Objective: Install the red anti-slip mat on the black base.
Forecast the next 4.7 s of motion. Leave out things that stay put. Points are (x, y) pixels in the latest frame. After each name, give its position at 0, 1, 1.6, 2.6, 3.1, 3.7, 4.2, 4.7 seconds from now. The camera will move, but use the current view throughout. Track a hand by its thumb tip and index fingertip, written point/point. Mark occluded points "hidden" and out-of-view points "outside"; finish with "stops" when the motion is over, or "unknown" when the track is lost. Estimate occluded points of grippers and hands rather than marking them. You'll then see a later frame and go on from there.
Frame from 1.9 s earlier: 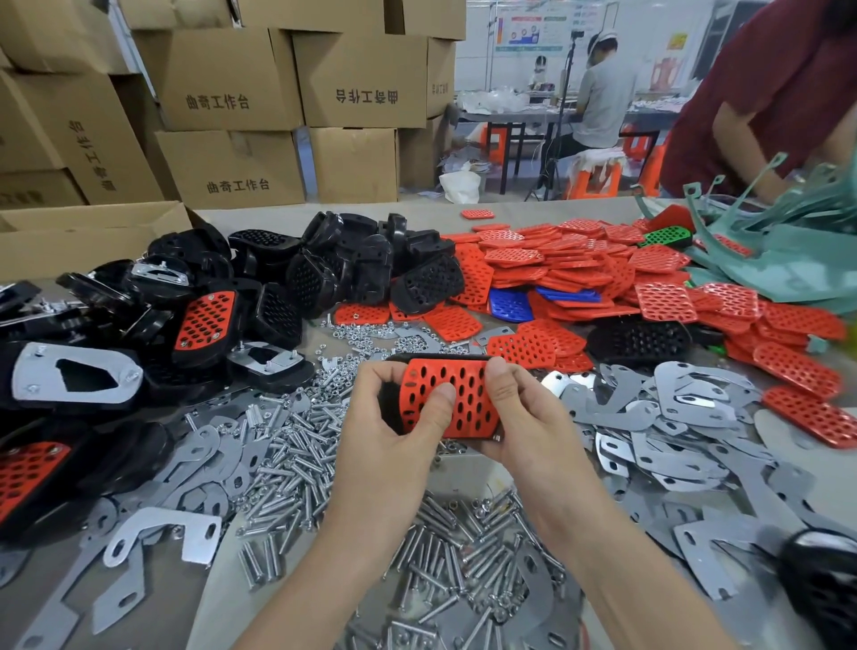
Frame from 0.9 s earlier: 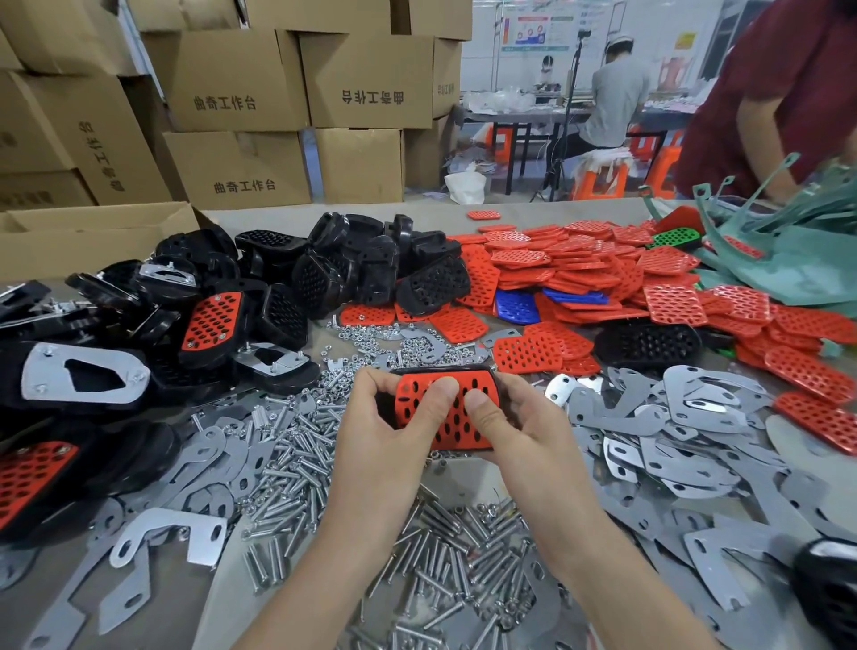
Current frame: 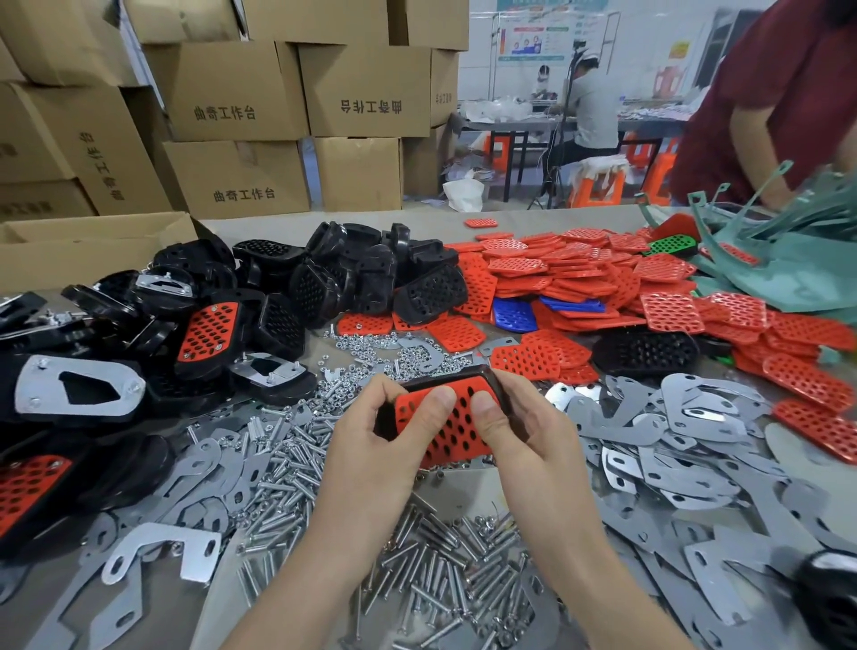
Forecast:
red perforated anti-slip mat: (447, 421) (347, 381) (329, 367) (450, 395) (458, 396) (459, 394) (453, 392) (447, 399)
black plastic base: (442, 410) (470, 396) (441, 341) stops
black plastic base: (430, 293) (430, 293) (423, 291) (484, 408) (481, 411) (471, 413) (464, 409) (452, 416)
left hand: (449, 389)/(415, 424) (313, 361)/(336, 371) (318, 366)/(315, 353) (437, 401)/(442, 382) (448, 410)/(444, 383) (455, 404)/(436, 377) (447, 404)/(446, 391) (442, 403)/(451, 393)
right hand: (469, 385)/(452, 387) (508, 373)/(494, 369) (446, 284)/(463, 303) (515, 366)/(482, 355) (507, 374)/(481, 354) (497, 373)/(467, 358) (484, 389)/(472, 350) (461, 403)/(453, 376)

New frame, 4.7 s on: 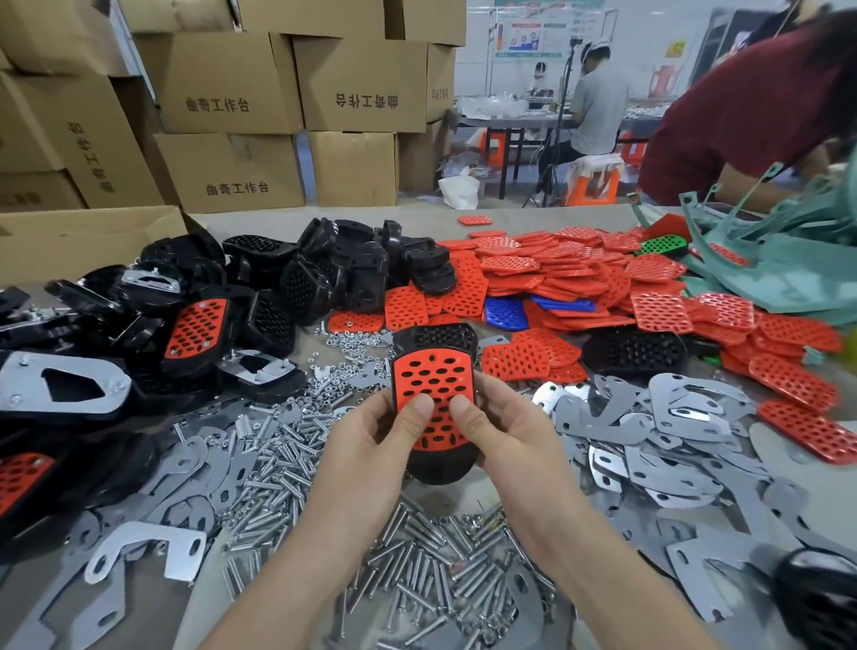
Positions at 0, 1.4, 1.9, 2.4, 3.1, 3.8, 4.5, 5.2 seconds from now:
red perforated anti-slip mat: (435, 398) (432, 436) (449, 415) (433, 383) (468, 349) (498, 353) (522, 365) (482, 388)
black plastic base: (438, 415) (432, 447) (447, 430) (434, 397) (467, 363) (501, 367) (522, 376) (491, 398)
left hand: (429, 402)/(439, 392) (416, 387)/(428, 378) (431, 392)/(443, 381) (413, 387)/(437, 377) (365, 377)/(379, 354) (419, 417)/(423, 400) (432, 424)/(436, 411) (456, 383)/(458, 376)
right hand: (449, 402)/(442, 375) (435, 396)/(419, 406) (472, 375)/(448, 370) (448, 400)/(430, 387) (470, 403)/(457, 358) (501, 397)/(485, 362) (518, 359)/(504, 352) (474, 383)/(473, 377)

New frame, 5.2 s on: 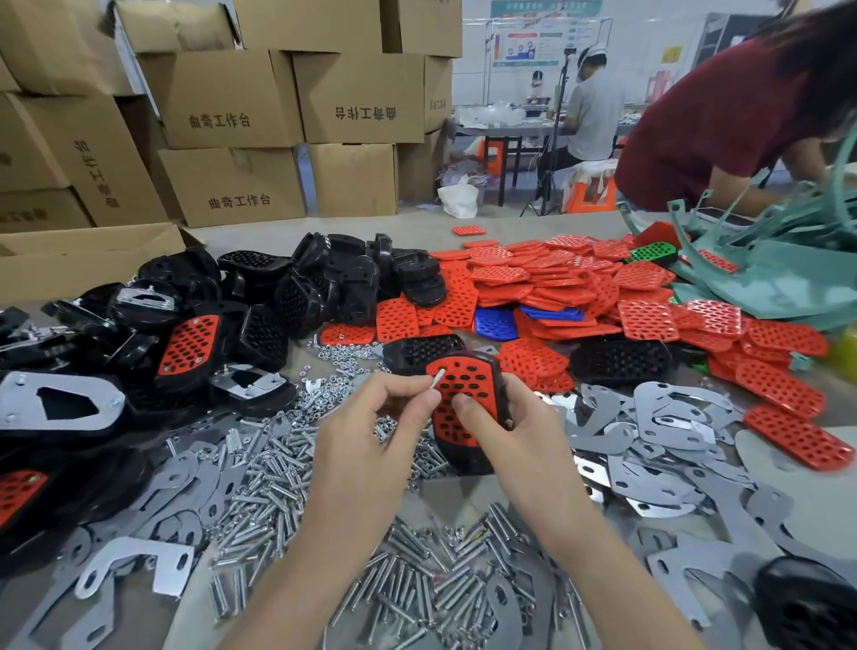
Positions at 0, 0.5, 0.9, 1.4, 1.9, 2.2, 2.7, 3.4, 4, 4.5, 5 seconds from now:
red perforated anti-slip mat: (463, 399) (451, 408) (449, 410) (438, 430) (455, 423) (507, 387) (478, 383) (461, 386) (454, 390) stops
black plastic base: (469, 410) (459, 415) (457, 416) (446, 438) (458, 436) (505, 400) (477, 395) (462, 399) (456, 403) stops
silver screw: (437, 379) (427, 380) (428, 383) (437, 381) (447, 379) (515, 352) (486, 345) (462, 347) (452, 351) stops
silver screw: hidden hidden hidden hidden hidden hidden (412, 411) (431, 421) stops
left hand: (434, 397)/(437, 389) (416, 388)/(420, 386) (417, 392)/(422, 391) (425, 392)/(428, 373) (410, 383)/(420, 372) (402, 468)/(402, 453) (405, 420)/(419, 410) (426, 430)/(435, 418) (425, 430)/(430, 427) stops
right hand: (456, 395)/(454, 389) (441, 405)/(441, 403) (441, 408)/(439, 402) (444, 394)/(426, 409) (467, 371)/(445, 387) (514, 368)/(496, 366) (468, 404)/(462, 376) (436, 434)/(449, 382) (438, 434)/(447, 390) stops

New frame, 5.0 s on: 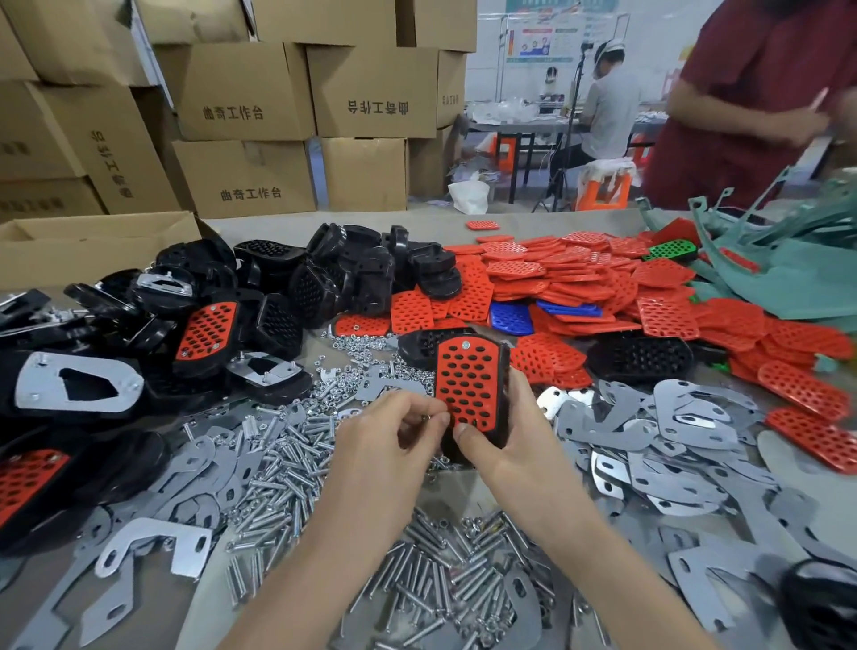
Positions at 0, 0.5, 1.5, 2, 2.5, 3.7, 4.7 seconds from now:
silver screw: (466, 344) (477, 334) (471, 342) (471, 337) (480, 332) (462, 337) (466, 339)
left hand: (444, 419)/(450, 416) (442, 398)/(452, 397) (428, 401)/(443, 413) (424, 396)/(441, 406) (448, 409)/(447, 404) (442, 406)/(433, 433) (446, 421)/(448, 419)
right hand: (458, 424)/(460, 385) (456, 416)/(467, 373) (459, 420)/(466, 382) (458, 417)/(467, 377) (461, 408)/(476, 373) (455, 415)/(466, 383) (462, 418)/(469, 381)

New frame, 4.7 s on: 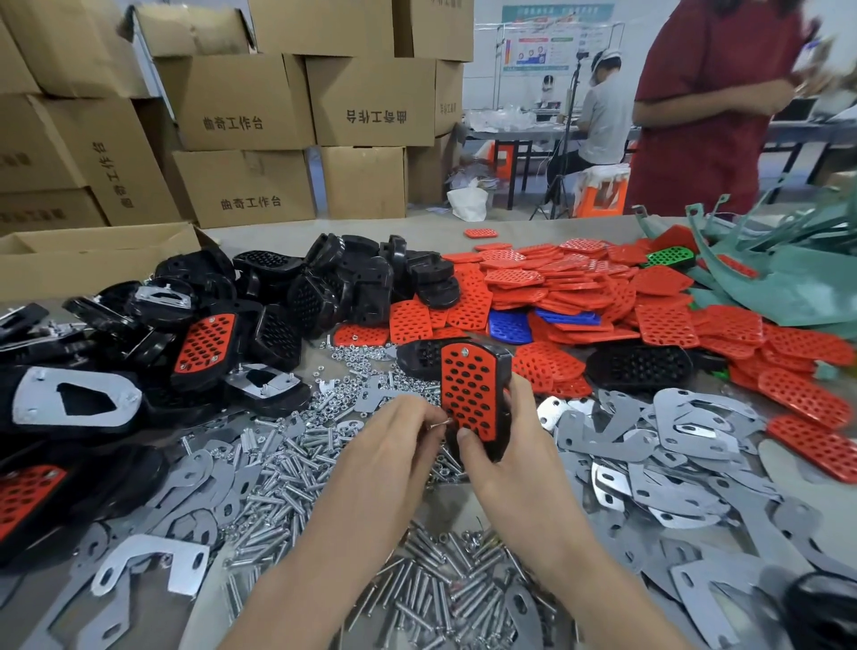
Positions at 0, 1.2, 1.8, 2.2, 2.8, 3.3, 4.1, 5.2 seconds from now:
red perforated anti-slip mat: (469, 391) (464, 390) (474, 382) (472, 387) (466, 388) (503, 375) (486, 370) (441, 390)
black plastic base: (475, 401) (471, 399) (478, 394) (474, 399) (468, 398) (502, 390) (491, 385) (450, 398)
silver screw: (465, 351) (460, 350) (472, 344) (472, 348) (464, 349) (506, 335) (473, 336) (419, 362)
silver screw: (439, 423) (440, 421) hidden hidden hidden hidden (473, 407) hidden
left hand: (446, 434)/(447, 431) (446, 431)/(437, 443) (452, 408)/(456, 394) (447, 418)/(464, 392) (442, 412)/(460, 397) (445, 440)/(437, 411) (429, 417)/(423, 434) (458, 442)/(443, 452)
right hand: (462, 430)/(468, 394) (457, 426)/(461, 389) (461, 421)/(466, 381) (448, 425)/(462, 384) (447, 429)/(455, 392) (471, 408)/(496, 365) (488, 398)/(484, 362) (456, 436)/(456, 348)

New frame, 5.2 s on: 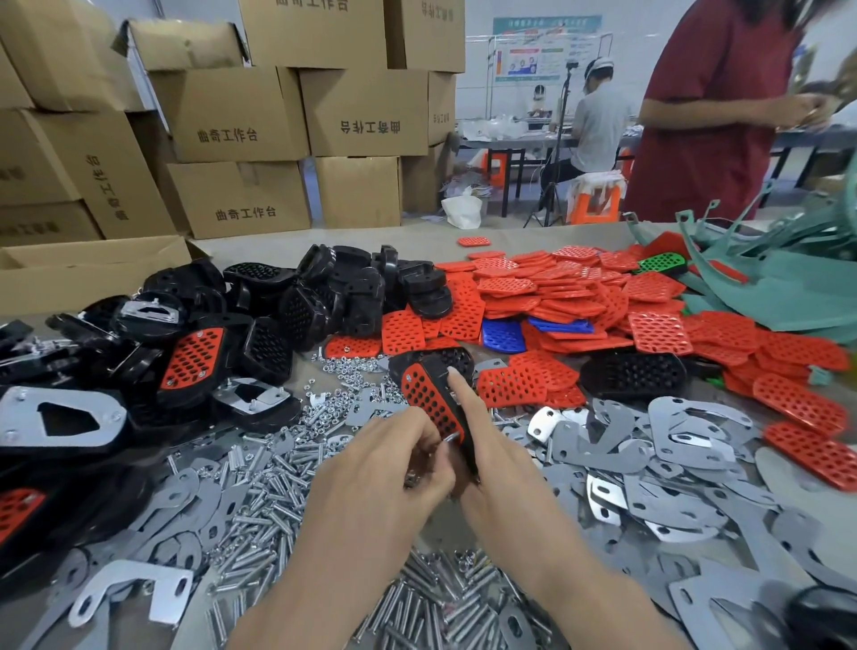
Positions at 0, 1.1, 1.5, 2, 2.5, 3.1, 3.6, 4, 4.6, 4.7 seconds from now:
red perforated anti-slip mat: (431, 403) (410, 410) (485, 377) (493, 371) (497, 369) (435, 408) hidden hidden hidden hidden
black plastic base: (441, 411) (426, 421) (490, 391) (499, 384) (501, 383) (442, 427) (448, 440) (464, 440) (542, 410) (547, 407)
silver screw: (408, 375) (382, 390) (467, 344) (480, 335) (486, 335) (453, 360) (422, 384) (455, 376) (553, 360) (563, 358)
silver screw: hidden hidden (476, 412) (484, 405) (490, 401) (478, 429) (467, 456) (493, 453) (564, 427) (569, 423)
silver screw: (447, 438) hidden hidden hidden hidden hidden (422, 472) (441, 458) (520, 412) (527, 406)
left hand: (448, 458)/(433, 468) (445, 435)/(423, 452) (413, 441)/(411, 431) (424, 464)/(425, 455) (419, 457)/(421, 447) (421, 417)/(432, 388) (438, 422)/(420, 393) (397, 393)/(405, 376) (464, 450)/(476, 441) (474, 442)/(480, 422)
right hand: (448, 450)/(446, 361) (426, 450)/(421, 376) (499, 388)/(494, 353) (508, 382)/(497, 351) (515, 377)/(497, 356) (453, 422)/(437, 435) (468, 400)/(413, 404) (468, 424)/(431, 401) (531, 401)/(516, 378) (537, 397)/(522, 373)

